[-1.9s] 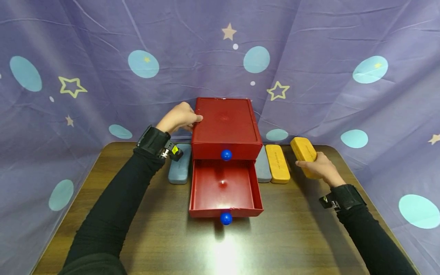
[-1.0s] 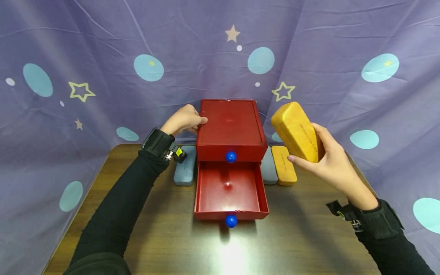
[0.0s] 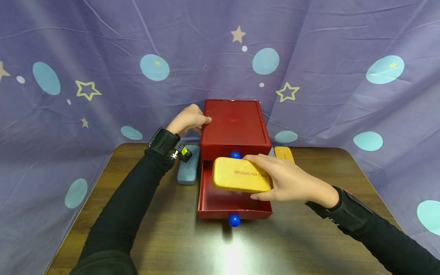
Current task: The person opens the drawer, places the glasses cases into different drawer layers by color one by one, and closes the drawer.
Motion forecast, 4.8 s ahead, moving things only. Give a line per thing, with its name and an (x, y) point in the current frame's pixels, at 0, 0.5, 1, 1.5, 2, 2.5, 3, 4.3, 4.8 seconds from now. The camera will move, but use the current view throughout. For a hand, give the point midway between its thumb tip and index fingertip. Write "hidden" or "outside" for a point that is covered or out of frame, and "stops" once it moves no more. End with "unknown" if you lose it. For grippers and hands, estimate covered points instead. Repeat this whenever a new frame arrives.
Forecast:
yellow glasses case: (243, 175) (235, 178) (232, 182) (231, 180) (229, 178) (230, 176) (229, 173) (230, 170) (230, 169)
right hand: (252, 179) (244, 181) (241, 184) (241, 183) (237, 181) (238, 180) (239, 179) (249, 172) (250, 173)

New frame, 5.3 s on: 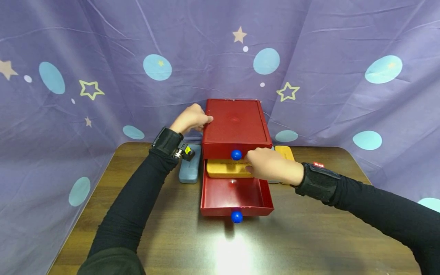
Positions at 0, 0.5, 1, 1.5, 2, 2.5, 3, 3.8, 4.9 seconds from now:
right hand: (255, 173) (260, 159) (278, 144) (293, 140) (294, 147) (293, 156) (291, 162) (291, 165) (295, 171)

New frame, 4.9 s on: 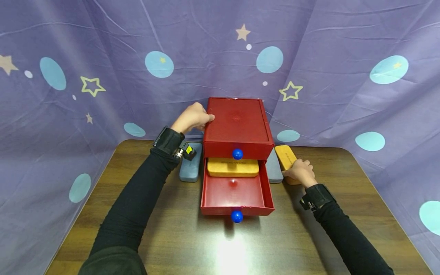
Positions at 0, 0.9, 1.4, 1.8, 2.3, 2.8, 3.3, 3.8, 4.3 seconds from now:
yellow glasses case: (289, 163) (293, 164) (295, 165) (296, 164) (299, 162) (304, 152) (308, 138) (303, 132) (289, 135)
right hand: (296, 172) (299, 174) (302, 174) (303, 171) (305, 169) (310, 159) (315, 143) (311, 141) (295, 147)

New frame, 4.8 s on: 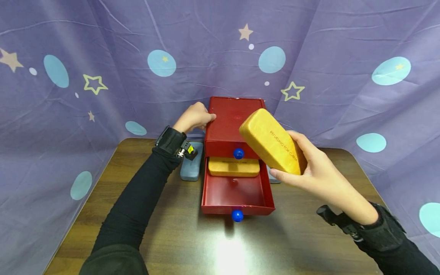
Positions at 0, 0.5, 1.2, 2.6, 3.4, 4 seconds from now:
yellow glasses case: (273, 144) (256, 160) (247, 178) (238, 183) (236, 184) (234, 184)
right hand: (280, 155) (266, 169) (259, 183) (249, 184) (243, 186) (243, 187)

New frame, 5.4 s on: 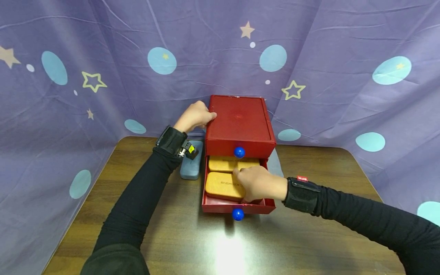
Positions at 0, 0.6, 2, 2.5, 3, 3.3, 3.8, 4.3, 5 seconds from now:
right hand: (244, 191) (244, 191) (244, 193) (243, 189) (239, 190) (235, 206) (235, 225) (239, 230) (240, 225)

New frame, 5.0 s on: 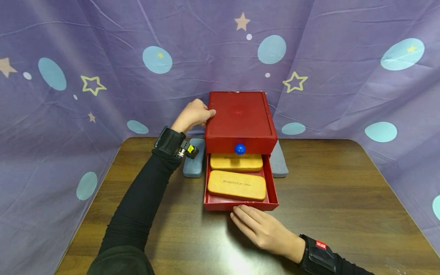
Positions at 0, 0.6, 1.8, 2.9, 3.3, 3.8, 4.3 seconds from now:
red drawer with blue knob: (240, 201) (239, 200) (239, 195) (235, 176) (234, 169) (233, 163) (234, 159)
right hand: (241, 224) (241, 224) (241, 215) (237, 192) (238, 182) (236, 175) (236, 171)

